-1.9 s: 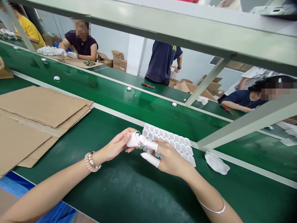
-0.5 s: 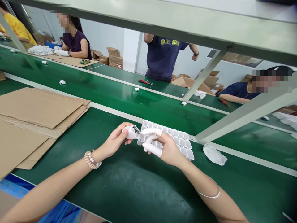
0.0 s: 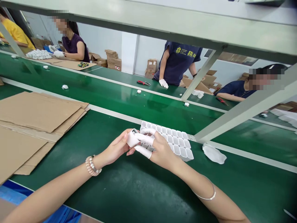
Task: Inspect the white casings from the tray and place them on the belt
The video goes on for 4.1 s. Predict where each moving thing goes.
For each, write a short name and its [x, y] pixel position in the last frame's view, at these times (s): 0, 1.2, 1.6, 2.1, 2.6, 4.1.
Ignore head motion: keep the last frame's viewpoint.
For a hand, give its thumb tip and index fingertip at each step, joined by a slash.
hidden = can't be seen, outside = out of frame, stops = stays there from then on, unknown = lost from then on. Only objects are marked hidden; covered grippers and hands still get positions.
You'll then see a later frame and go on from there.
white plastic casing: [133, 139] [290, 153] stops
left hand: [128, 133]/[139, 134] [134, 131]/[137, 133] [135, 131]/[137, 136] [134, 129]/[136, 134] stops
right hand: [139, 147]/[135, 137] [218, 134]/[212, 129] [211, 157]/[211, 155] [222, 157]/[219, 158] [221, 157]/[216, 156] [213, 157]/[209, 153]

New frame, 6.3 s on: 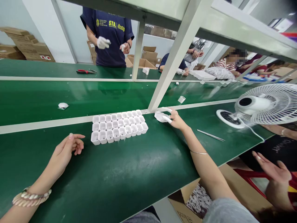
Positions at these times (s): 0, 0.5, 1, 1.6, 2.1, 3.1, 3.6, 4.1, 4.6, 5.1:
white plastic casing: [95, 138] [95, 138] [95, 138] [95, 138] [95, 138] [86, 142] [90, 145] [99, 159] stops
white-capped circuit insert: [63, 106] [63, 106] [63, 106] [63, 106] [63, 106] [92, 104] [51, 171] [106, 160] stops
left hand: [75, 134]/[84, 138] [75, 133]/[84, 137] [75, 134]/[84, 138] [76, 133]/[84, 138] [84, 139]/[85, 136] [89, 147]/[85, 138] [88, 150]/[94, 139] [95, 153]/[103, 151] [96, 152]/[103, 150] [98, 152]/[104, 151]
right hand: [164, 119]/[163, 122] [163, 119]/[162, 121] [164, 118]/[163, 121] [165, 118]/[163, 121] [164, 118]/[163, 121] [104, 107]/[104, 103] [113, 151]/[105, 140] [114, 165]/[108, 150] [113, 163]/[107, 149] [112, 164]/[108, 147]

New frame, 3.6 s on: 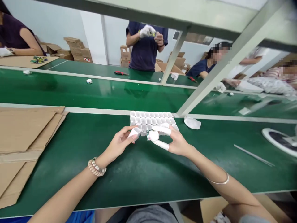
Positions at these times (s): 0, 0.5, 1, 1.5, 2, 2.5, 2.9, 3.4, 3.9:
white plastic casing: [135, 133] [141, 145] [140, 144] [140, 144] [140, 144] [139, 143] [141, 144] [141, 145] [131, 133]
white-capped circuit insert: [153, 136] [163, 143] [161, 142] [159, 142] [158, 140] [156, 138] [152, 140] [151, 144] [138, 132]
left hand: [137, 135]/[138, 129] [141, 139]/[144, 140] [141, 139]/[143, 139] [142, 140]/[143, 140] [142, 139]/[144, 140] [141, 137]/[143, 139] [142, 139]/[143, 140] [142, 140]/[144, 141] [132, 129]/[134, 126]
right hand: [155, 142]/[153, 130] [156, 153]/[159, 138] [155, 152]/[156, 137] [153, 152]/[153, 136] [153, 154]/[157, 142] [154, 155]/[155, 142] [152, 158]/[150, 144] [149, 163]/[145, 147] [146, 155]/[144, 142]

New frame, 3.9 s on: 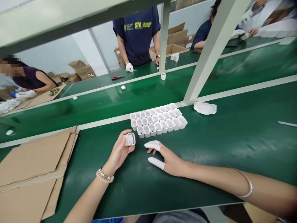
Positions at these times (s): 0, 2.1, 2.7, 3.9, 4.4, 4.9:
white plastic casing: [130, 139] [125, 151] [127, 150] [161, 152] [159, 153] [159, 156]
white-capped circuit insert: [131, 139] hidden [127, 148] [161, 152] [159, 153] [159, 155]
metal tweezers: [288, 124] [197, 149] [107, 129] [144, 145] [145, 152] [145, 152]
left hand: [128, 136]/[131, 132] [137, 154]/[134, 150] [113, 133]/[120, 139] [141, 151]/[143, 148] [141, 154]/[139, 156] [139, 154]/[137, 157]
right hand: [151, 159]/[146, 146] [194, 162]/[183, 160] [140, 153]/[131, 141] [152, 161]/[155, 149] [153, 160]/[158, 152] [155, 157]/[157, 152]

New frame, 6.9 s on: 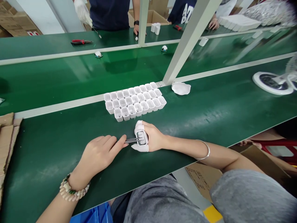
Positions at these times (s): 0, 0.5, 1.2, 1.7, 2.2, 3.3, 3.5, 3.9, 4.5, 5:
metal tweezers: [128, 141] [126, 140] [127, 141] [129, 142] [128, 140] [129, 140] [128, 139] [128, 140] [111, 139] [115, 135]
left hand: [123, 144]/[123, 138] [119, 143]/[118, 139] [122, 144]/[120, 142] [125, 144]/[127, 146] [125, 144]/[125, 140] [124, 144]/[125, 140] [123, 143]/[124, 140] [123, 143]/[124, 139] [111, 136]/[112, 137] [113, 131]/[110, 138]
right hand: [133, 148]/[138, 138] [134, 142]/[139, 133] [136, 139]/[137, 131] [136, 142]/[138, 135] [133, 145]/[138, 138] [132, 148]/[138, 138] [132, 147]/[138, 137] [133, 148]/[138, 138] [131, 150]/[137, 139] [129, 148]/[135, 137]

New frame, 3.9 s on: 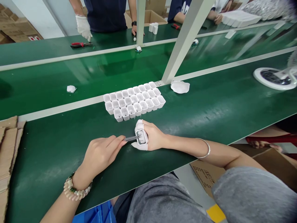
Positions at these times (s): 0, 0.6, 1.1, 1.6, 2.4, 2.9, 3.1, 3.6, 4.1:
metal tweezers: [128, 139] [111, 139] [115, 135] [116, 134] [113, 135] [103, 132] [111, 128] [130, 144] [126, 143]
left hand: [123, 143]/[124, 139] [110, 135]/[112, 136] [112, 131]/[110, 137] [111, 130]/[110, 138] [109, 130]/[107, 137] [95, 126]/[99, 135] [112, 134]/[117, 144] [128, 145]/[129, 154] [125, 143]/[126, 154]
right hand: [133, 147]/[138, 137] [131, 149]/[137, 139] [129, 147]/[135, 136] [130, 146]/[136, 135] [131, 143]/[136, 133] [131, 142]/[138, 132] [131, 141]/[138, 133] [133, 144]/[137, 136] [133, 141]/[135, 132]

